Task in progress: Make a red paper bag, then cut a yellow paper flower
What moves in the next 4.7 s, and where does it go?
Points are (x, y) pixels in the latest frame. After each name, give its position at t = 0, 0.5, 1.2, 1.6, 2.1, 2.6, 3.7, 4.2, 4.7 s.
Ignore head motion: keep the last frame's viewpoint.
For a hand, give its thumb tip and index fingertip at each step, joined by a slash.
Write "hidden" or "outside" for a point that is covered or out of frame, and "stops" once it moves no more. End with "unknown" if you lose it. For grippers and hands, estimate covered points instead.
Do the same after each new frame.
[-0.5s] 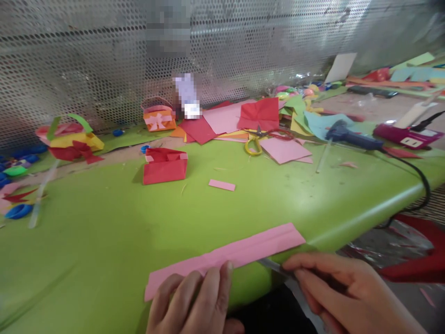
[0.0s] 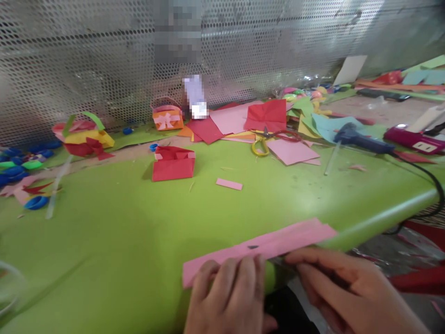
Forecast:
narrow pink paper strip: (257, 250) (287, 230) (298, 234) (303, 246) (289, 241) (284, 243) (257, 246) (197, 178) (191, 187)
wide pink paper strip: hidden hidden hidden hidden hidden hidden hidden (185, 195) (199, 199)
thin metal blade: (277, 261) (304, 241) (265, 258) (252, 257) (240, 263) (227, 266) (286, 187) stops
left hand: (277, 305)/(262, 258) (249, 295)/(244, 251) (253, 293)/(246, 253) (248, 295)/(246, 263) (242, 301)/(235, 247) (224, 328)/(230, 253) (213, 255)/(221, 252) (169, 183)/(175, 193) (172, 195)/(176, 205)
right hand: (293, 266)/(282, 260) (319, 246)/(308, 242) (280, 266)/(269, 267) (265, 268)/(245, 268) (257, 270)/(231, 265) (244, 276)/(218, 270) (302, 251)/(283, 236) (234, 160)/(229, 170) (221, 172)/(220, 181)

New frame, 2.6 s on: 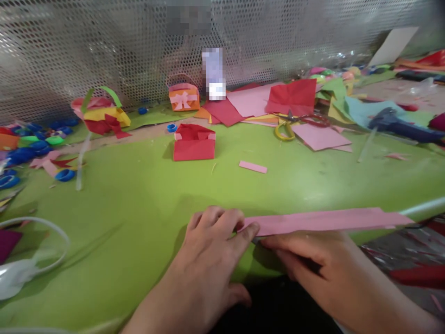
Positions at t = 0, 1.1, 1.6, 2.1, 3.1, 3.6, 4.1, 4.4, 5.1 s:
narrow pink paper strip: (316, 223) (284, 225) (222, 155) (214, 165) (222, 172) (189, 196) (185, 204) (179, 206) (179, 208)
wide pink paper strip: hidden hidden (214, 175) (232, 180) stops
thin metal blade: (256, 240) (324, 168) stops
blue hot glue gun: (403, 128) (403, 128) (403, 128) (403, 128) (403, 128) (428, 68) outside (264, 145) (266, 158)
left hand: (250, 295)/(257, 230) (239, 230)/(246, 229) (194, 159)/(198, 171) (195, 172)/(198, 183) (217, 183)/(211, 200) (212, 175)/(216, 185) (203, 172)/(213, 167) (196, 175)/(203, 159) (197, 179)/(209, 162)
right hand: (274, 250)/(247, 243) (333, 232)/(312, 217) (263, 138)/(256, 149) (245, 152)/(243, 161) (225, 147)/(230, 159) unknown

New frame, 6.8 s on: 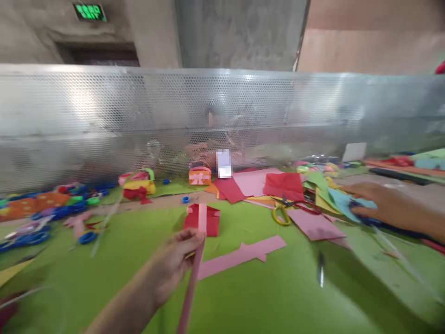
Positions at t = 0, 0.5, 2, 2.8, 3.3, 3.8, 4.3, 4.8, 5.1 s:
narrow pink paper strip: (195, 267) (270, 240) (254, 227) (244, 230) (253, 220) (254, 229) (252, 238) (248, 241) hidden
red paper bag: (202, 220) (205, 218) (225, 235) (227, 238) (220, 234) (216, 231) (220, 232) stops
left hand: (202, 236)/(202, 238) (218, 225)/(219, 215) (232, 252)/(231, 232) (238, 254)/(234, 230) (230, 251)/(225, 223) (223, 247)/(223, 221) (231, 253)/(229, 225) (232, 250)/(235, 226) (232, 248)/(235, 226)
right hand: (349, 198)/(335, 195) (243, 214)/(244, 216) (241, 233)/(247, 241) (243, 245)/(240, 246) (245, 228)/(258, 235) (254, 228)/(276, 233) (250, 235)/(269, 250) (250, 239)/(251, 250) (244, 245)/(244, 252)

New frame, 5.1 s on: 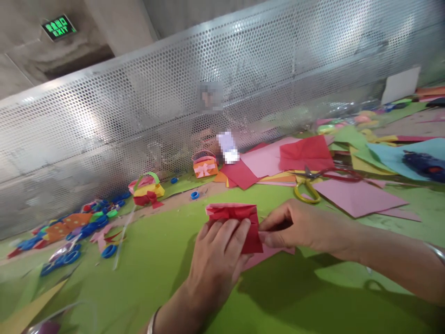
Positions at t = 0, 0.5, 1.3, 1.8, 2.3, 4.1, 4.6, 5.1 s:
narrow pink paper strip: hidden hidden (347, 246) (346, 244) (289, 264) hidden hidden (344, 233)
red paper bag: (235, 225) (235, 222) (228, 231) (228, 231) (227, 235) (227, 238) (230, 231) (235, 226)
left hand: (250, 245)/(248, 219) (249, 246)/(251, 221) (246, 253)/(255, 247) (247, 253)/(249, 248) (247, 258)/(258, 257) (238, 253)/(247, 249) (246, 248)/(247, 253) (250, 245)/(248, 244)
right hand: (261, 243)/(263, 251) (262, 245)/(260, 246) (257, 247)/(268, 254) (261, 246)/(270, 259) (274, 229)/(269, 244) unknown

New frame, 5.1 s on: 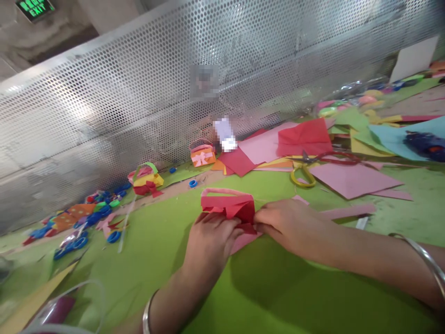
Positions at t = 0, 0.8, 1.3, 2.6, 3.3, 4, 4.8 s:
narrow pink paper strip: (334, 214) (352, 220) (343, 214) (325, 192) (329, 168) (218, 154) (209, 205)
red paper bag: (229, 212) (231, 214) (233, 214) (241, 214) (255, 250) (244, 273) (257, 276)
left hand: (244, 229)/(242, 228) (244, 229)/(248, 226) (252, 234)/(253, 233) (225, 224)/(211, 196) (225, 237)/(234, 214) (228, 230)/(231, 225) (233, 252)/(235, 233)
right hand: (262, 224)/(262, 234) (270, 226)/(267, 237) (271, 227)/(269, 238) (263, 206)/(269, 213) (278, 216)/(246, 199) (225, 215)/(216, 227) (235, 241)/(240, 236)

